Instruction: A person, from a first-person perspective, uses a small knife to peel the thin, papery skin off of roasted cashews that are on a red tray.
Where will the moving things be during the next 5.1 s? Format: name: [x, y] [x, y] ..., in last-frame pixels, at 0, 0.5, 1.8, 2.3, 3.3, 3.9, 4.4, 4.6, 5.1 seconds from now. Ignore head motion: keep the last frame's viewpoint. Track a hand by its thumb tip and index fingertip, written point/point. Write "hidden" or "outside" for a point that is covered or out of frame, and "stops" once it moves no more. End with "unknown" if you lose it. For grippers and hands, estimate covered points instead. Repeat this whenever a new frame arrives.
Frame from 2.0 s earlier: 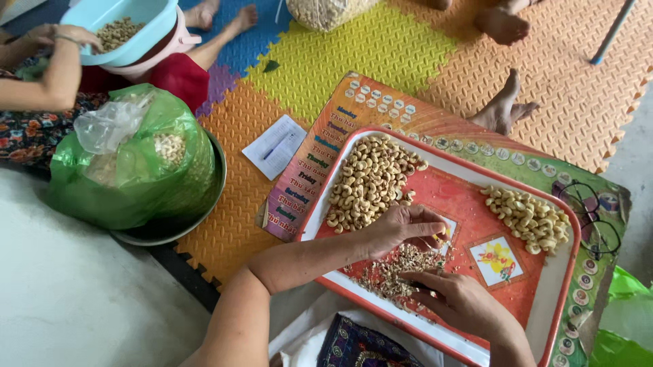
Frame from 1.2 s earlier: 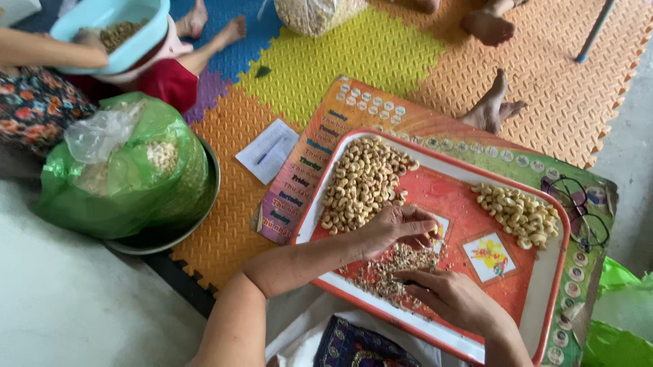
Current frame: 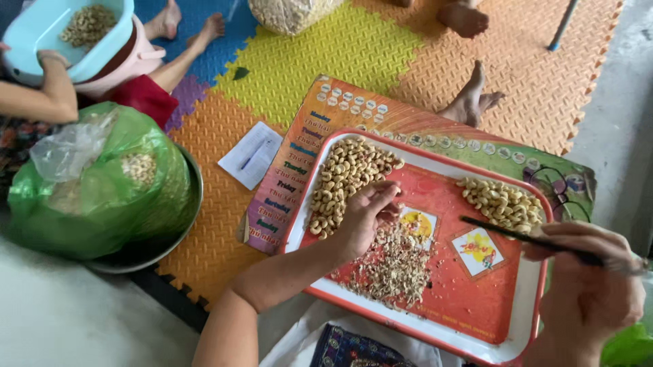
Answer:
small black knife: [541, 243] [483, 185] hidden [478, 185] [455, 225] [449, 245] [440, 246] [441, 247] [448, 239]
cashew nut: [409, 211] [397, 191] hidden hidden [424, 231] [413, 226] [414, 231] [415, 226] [417, 231]
left hand: [392, 197]/[398, 192] [395, 196]/[398, 191] [426, 253]/[433, 245] [430, 259]/[437, 254] [421, 236]/[428, 232] [410, 239]/[414, 220] [411, 243]/[416, 225] [411, 237]/[416, 218] [276, 90]/[275, 88]
right hand: [568, 252]/[553, 248] [488, 187]/[497, 193] outside/[547, 18] [472, 200]/[471, 171] [457, 239]/[453, 214] [442, 251]/[439, 229] [441, 259]/[438, 235] [445, 257]/[435, 239] [450, 246]/[447, 230]

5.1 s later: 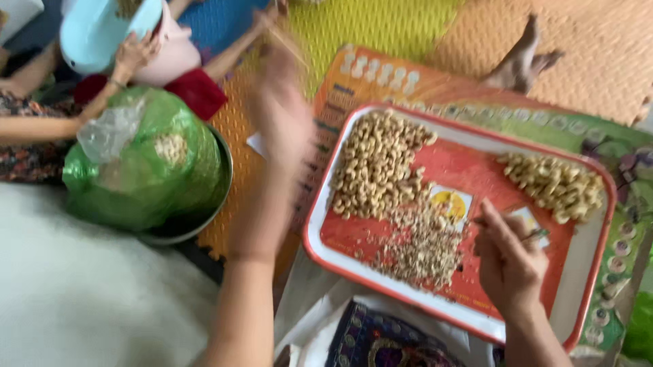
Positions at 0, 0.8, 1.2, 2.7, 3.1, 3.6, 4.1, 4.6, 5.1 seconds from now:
small black knife: [483, 223] [465, 246] [454, 248] hidden hidden [466, 241] [460, 237] [460, 241] [464, 247]
cashew nut: [446, 214] [449, 224] [439, 237] [436, 237] [437, 234] [443, 228] [441, 219] [443, 215] [446, 212]
left hand: [284, 60]/[282, 58] [441, 233]/[451, 214] [434, 253]/[444, 231] [429, 254]/[438, 226] [430, 252]/[438, 223] [437, 247]/[436, 196] [435, 231]/[441, 209] [436, 228]/[444, 207] [442, 229]/[448, 207]
right hand: [484, 231]/[482, 213] [466, 260]/[464, 238] [461, 262]/[452, 240] [467, 255]/[447, 239] [468, 258]/[444, 235] [469, 254]/[462, 230] [462, 248]/[455, 224] [459, 253]/[453, 218] [448, 251]/[461, 211]

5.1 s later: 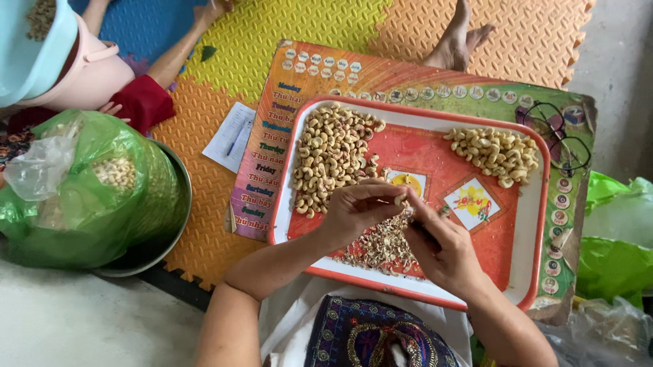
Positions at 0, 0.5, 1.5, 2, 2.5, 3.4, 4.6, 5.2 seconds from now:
small black knife: [421, 230] [434, 226] [408, 238] [406, 240] [411, 232] [420, 218] hidden [418, 228]
cashew nut: [401, 199] [397, 193] [395, 226] [393, 233] [394, 223] [391, 220] [393, 218] [394, 214]
left hand: [400, 216]/[402, 195] [394, 210]/[396, 188] [389, 238]/[399, 217] [390, 247]/[399, 227] [392, 241]/[398, 219] [391, 232]/[396, 210] [389, 231]/[395, 209] [391, 228]/[400, 204]
right hand: [408, 236]/[413, 196] [420, 228]/[419, 206] [424, 249]/[407, 230] [425, 255]/[404, 236] [426, 246]/[402, 225] [426, 234]/[415, 207] [424, 236]/[401, 214] [429, 242]/[415, 216]

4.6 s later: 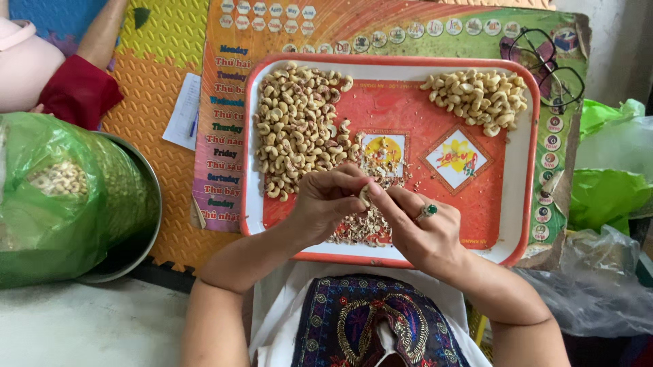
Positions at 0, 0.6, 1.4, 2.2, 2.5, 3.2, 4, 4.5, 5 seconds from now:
small black knife: hidden [393, 205] [389, 207] [382, 197] [388, 185] [386, 199] [380, 205] [379, 201] [387, 195]
cashew nut: [365, 195] [364, 193] [368, 198] [370, 185] [374, 178] [368, 190] stops
right hand: [400, 213]/[371, 193] [406, 218]/[388, 193] [403, 220]/[385, 192] [405, 202]/[372, 184] [404, 197]/[382, 170] [398, 212]/[377, 182] [395, 215]/[369, 189] [400, 213]/[372, 191] [399, 206]/[369, 184]

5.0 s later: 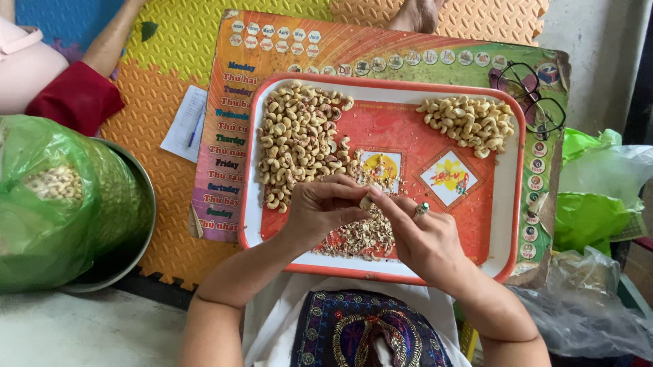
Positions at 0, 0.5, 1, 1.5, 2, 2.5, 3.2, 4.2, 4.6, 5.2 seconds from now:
small black knife: [387, 207] [395, 202] [378, 212] [381, 211] [383, 210] [383, 208] [394, 195] [391, 188] [385, 195] [392, 198]
cashew nut: [365, 202] [365, 194] [363, 197] [365, 194] [371, 190] [372, 194] [375, 195] hidden hidden hidden
left hand: [371, 221]/[369, 196] [364, 211]/[365, 189] [366, 217]/[363, 193] [364, 209]/[364, 190] [364, 207]/[365, 190] [366, 207]/[367, 192] [363, 205]/[370, 194] [235, 8]/[232, 6] outside [243, 36]/outside
right hand: [398, 219]/[371, 196] [400, 217]/[387, 186] [388, 226]/[368, 197] [387, 223]/[374, 192] [395, 218]/[374, 193] [394, 217]/[374, 191] [402, 211]/[384, 182] [385, 207]/[379, 177] [379, 213]/[373, 183] [386, 212]/[378, 194]

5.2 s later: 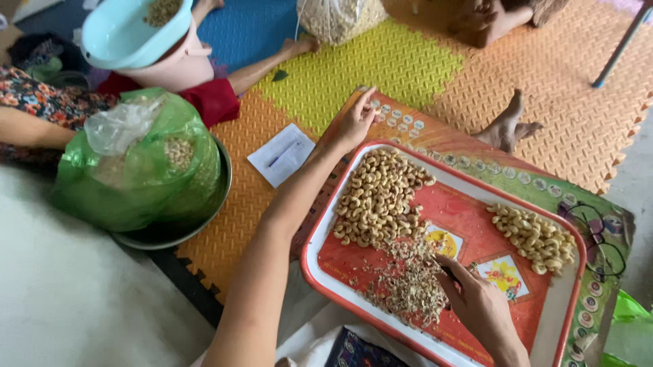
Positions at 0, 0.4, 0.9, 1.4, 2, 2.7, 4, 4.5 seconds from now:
small black knife: [449, 272] [454, 271] [461, 269] [485, 270] [481, 269] [486, 271] [489, 267] [607, 299]
left hand: [381, 108]/[384, 82] [497, 261]/[530, 260] [458, 186]/[461, 189] [456, 255]/[458, 249] [457, 263]/[463, 254] [458, 261]/[461, 253] [454, 249]/[458, 252] [452, 269]/[455, 269]
right hand: [440, 282]/[436, 264] [447, 282]/[445, 263] [449, 276]/[457, 276] [470, 267]/[475, 251] [461, 269]/[465, 254] [465, 268]/[468, 256] [472, 264]/[475, 253] [588, 279]/[595, 277]

